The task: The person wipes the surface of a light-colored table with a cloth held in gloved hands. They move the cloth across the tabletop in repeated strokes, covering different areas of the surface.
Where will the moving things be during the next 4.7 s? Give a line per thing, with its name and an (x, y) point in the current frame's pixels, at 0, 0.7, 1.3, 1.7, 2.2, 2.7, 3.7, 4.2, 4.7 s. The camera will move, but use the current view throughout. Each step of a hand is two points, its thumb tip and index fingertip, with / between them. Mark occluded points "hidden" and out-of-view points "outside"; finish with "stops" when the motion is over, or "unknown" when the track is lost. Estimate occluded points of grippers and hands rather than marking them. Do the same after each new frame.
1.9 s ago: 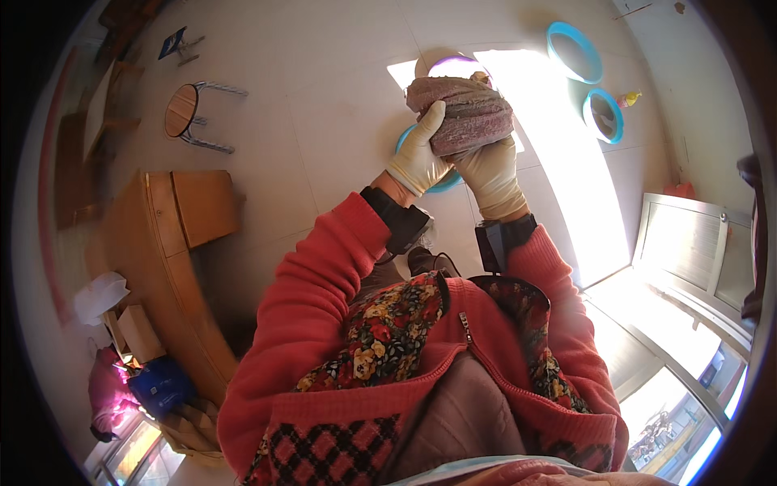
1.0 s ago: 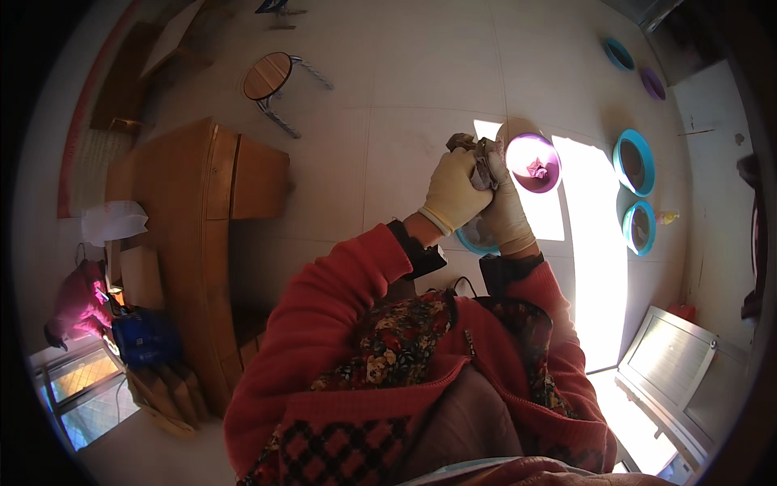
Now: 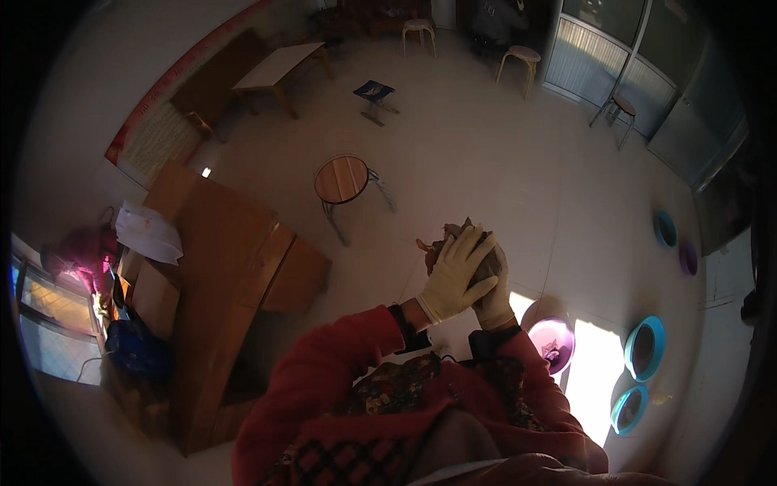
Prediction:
gray-brown cleaning cloth with orange patch: (461, 253) (440, 149) (403, 132) (440, 79) (478, 69) (468, 45) (416, 18) (367, 23) (322, 35)
left hand: (497, 279)/(494, 235) (391, 147)/(407, 156) (385, 112)/(395, 113) (376, 122)/(383, 133) (353, 179)/(354, 192) (369, 126)/(367, 133) (364, 111)/(366, 113) (315, 103)/(321, 109) (307, 132)/(314, 140)
right hand: (501, 245)/(472, 232) (459, 125)/(439, 126) (401, 110)/(391, 121) (449, 63)/(433, 67) (489, 57)/(475, 60) (474, 36)/(470, 41) (419, 9)/(410, 14) (368, 13)/(364, 20) (322, 28)/(316, 34)

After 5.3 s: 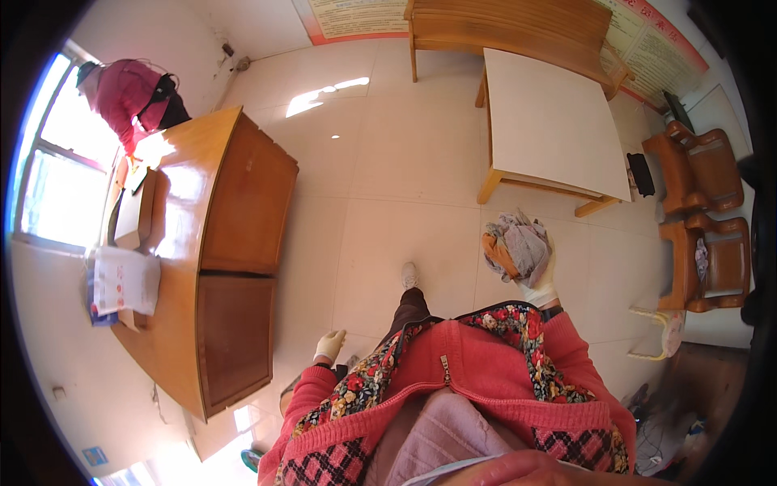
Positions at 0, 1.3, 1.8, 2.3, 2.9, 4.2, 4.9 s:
gray-brown cleaning cloth with orange patch: (516, 248) (465, 56) (486, 36) (511, 26) (507, 24) (489, 60) (505, 71)
left hand: (344, 330)/(345, 335) (347, 123)/(349, 129) (381, 40)/(382, 45) (426, 20)/(425, 25) (485, 11)/(482, 14) (484, 23)/(481, 26) (481, 24)/(478, 28)
right hand: (546, 231)/(523, 222) (482, 38)/(470, 35) (501, 27)/(491, 24) (527, 22)/(520, 18) (520, 27)/(521, 26) (501, 65)/(501, 66) (504, 75)/(507, 76)

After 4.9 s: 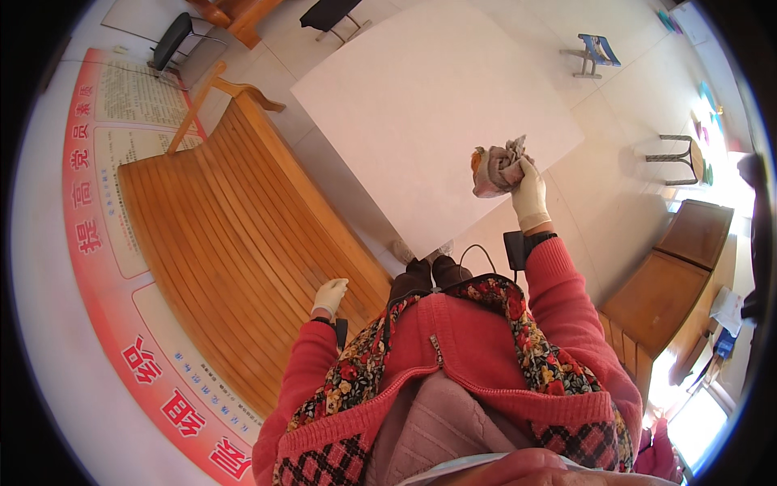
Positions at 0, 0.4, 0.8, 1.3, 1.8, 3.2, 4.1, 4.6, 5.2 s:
gray-brown cleaning cloth with orange patch: (499, 168) (487, 161) (461, 175) (456, 170) (466, 172) (431, 202) (406, 155) (443, 170) (499, 176)
left hand: (343, 280)/(347, 280) (350, 271)/(353, 271) (360, 259)/(360, 261) (366, 221)/(365, 216) (457, 201)/(475, 166) (437, 218)/(445, 204) (420, 163)/(419, 144) (451, 185)/(458, 167) (503, 190)/(514, 177)
right hand: (523, 161)/(516, 157) (515, 157)/(503, 146) (488, 179)/(483, 176) (494, 178)/(499, 176) (495, 232)/(493, 230) (484, 294)/(486, 285) (482, 285)/(483, 277) (483, 278)/(482, 269) (484, 279)/(482, 271)

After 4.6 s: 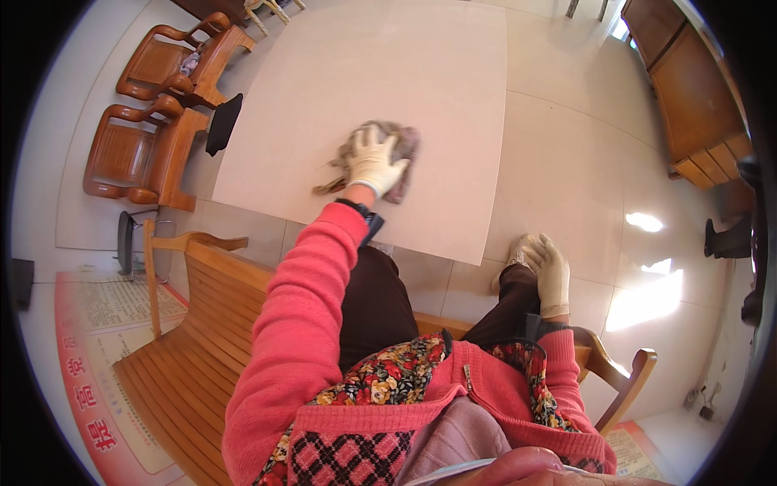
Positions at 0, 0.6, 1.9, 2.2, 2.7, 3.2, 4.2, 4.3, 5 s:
gray-brown cleaning cloth with orange patch: (379, 158) (447, 107) (449, 124) (393, 113) (282, 167) (379, 169) (392, 71) (386, 68) (258, 116)
left hand: (403, 166)/(393, 138) (466, 115)/(463, 92) (468, 139)/(469, 115) (415, 120)/(405, 97) (300, 160)/(281, 146) (403, 182)/(394, 151) (421, 82)/(415, 62) (403, 70)/(395, 51) (271, 107)/(255, 102)
right hand: (551, 243)/(539, 235) (553, 244)/(541, 239) (550, 240)/(539, 238) (551, 242)/(541, 238) (550, 239)/(540, 233) (550, 238)/(542, 231) (490, 168)/(487, 156) (484, 166)/(480, 148) (477, 170)/(480, 152)

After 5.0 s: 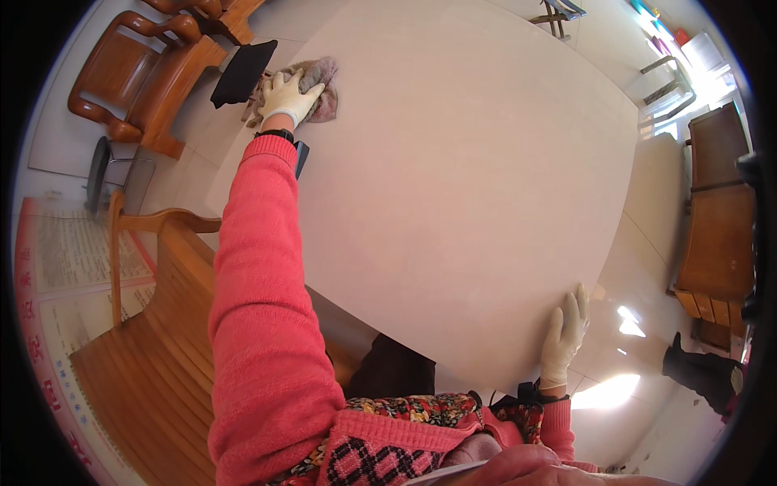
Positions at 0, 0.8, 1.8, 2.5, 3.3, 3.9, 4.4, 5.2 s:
gray-brown cleaning cloth with orange patch: (297, 92) (337, 58) (335, 157) (270, 146) (320, 230) (249, 193) (342, 259) (483, 344)
left hand: (321, 89)/(298, 69) (363, 53)/(341, 33) (360, 168)/(348, 130) (296, 141)/(276, 116) (348, 248)/(342, 209) (267, 187)/(236, 173) (369, 261)/(347, 239) (510, 358)/(508, 331)
right hand: (562, 313)/(572, 294) (554, 318)/(570, 296) (555, 308)/(570, 290) (554, 307)/(569, 290) (554, 303)/(569, 285) (556, 304)/(571, 286) (557, 304)/(572, 285) (579, 380)/(584, 364)

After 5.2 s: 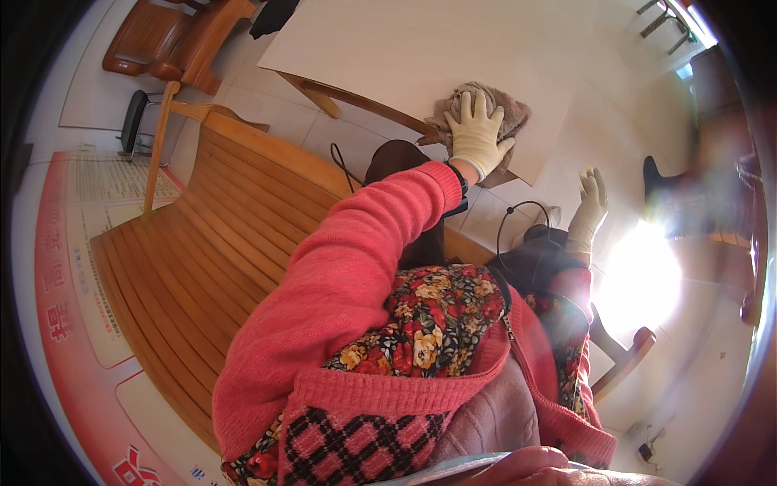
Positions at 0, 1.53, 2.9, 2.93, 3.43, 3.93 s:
gray-brown cleaning cloth with orange patch: (482, 126) (412, 78) (357, 66) (358, 67) (395, 93) (484, 177)
left hand: (511, 143)/(501, 111) (435, 85)/(428, 65) (374, 65)/(354, 51) (371, 64)/(349, 52) (408, 90)/(376, 87) (486, 173)/(486, 166)
right hand: (591, 177)/(592, 169) (617, 235)/(612, 223) (607, 214)/(604, 206) (606, 214)/(603, 205) (598, 205)/(592, 195) (602, 218)/(596, 207)

